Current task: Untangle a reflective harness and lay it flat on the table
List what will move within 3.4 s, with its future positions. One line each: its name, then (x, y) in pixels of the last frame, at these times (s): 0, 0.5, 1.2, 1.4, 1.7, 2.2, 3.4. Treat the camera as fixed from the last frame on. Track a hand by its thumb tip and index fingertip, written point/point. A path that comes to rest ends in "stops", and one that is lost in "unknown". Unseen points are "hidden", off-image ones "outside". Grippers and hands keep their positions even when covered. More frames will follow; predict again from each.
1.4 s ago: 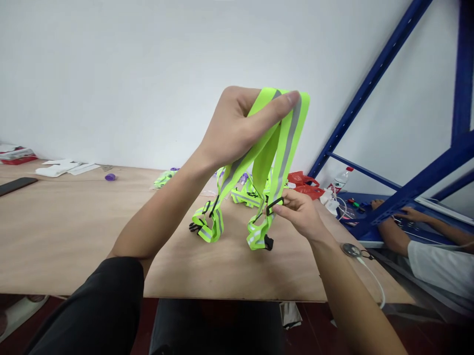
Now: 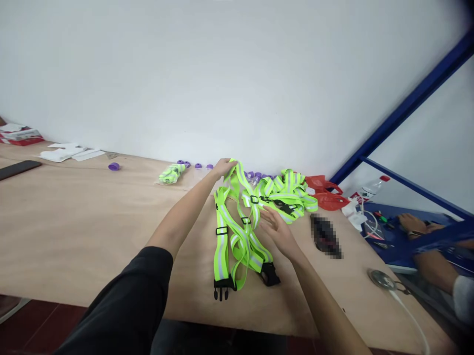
neon green reflective harness: (241, 225) (240, 230) (244, 231) (242, 230) (238, 232) (230, 219) (230, 223)
left hand: (241, 165)/(240, 163) (229, 209)/(236, 207) (218, 283)/(238, 281) (215, 277)/(232, 274) (210, 274)/(223, 264) (179, 259)/(181, 251) (200, 281)/(215, 253)
right hand: (260, 222)/(262, 209) (268, 270)/(264, 252) (276, 267)/(271, 248) (275, 268)/(268, 253) (272, 271)/(268, 274) (284, 270)/(273, 264) (282, 271)/(264, 253)

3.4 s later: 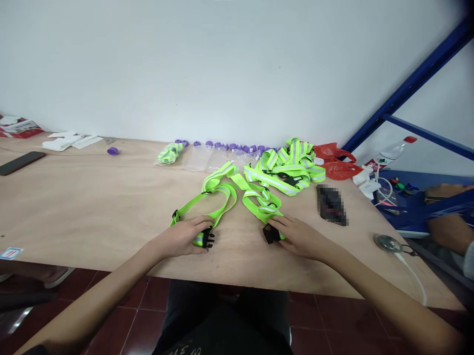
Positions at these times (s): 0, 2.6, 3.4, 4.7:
neon green reflective harness: (230, 197) (234, 214) (236, 216) (233, 221)
left hand: (203, 249)/(216, 226) (162, 193)/(160, 180) (238, 234)/(243, 225) (253, 245)/(259, 234)
right hand: (282, 239)/(265, 223) (331, 210)/(333, 196) (300, 247)/(301, 221) (304, 246)/(300, 230)

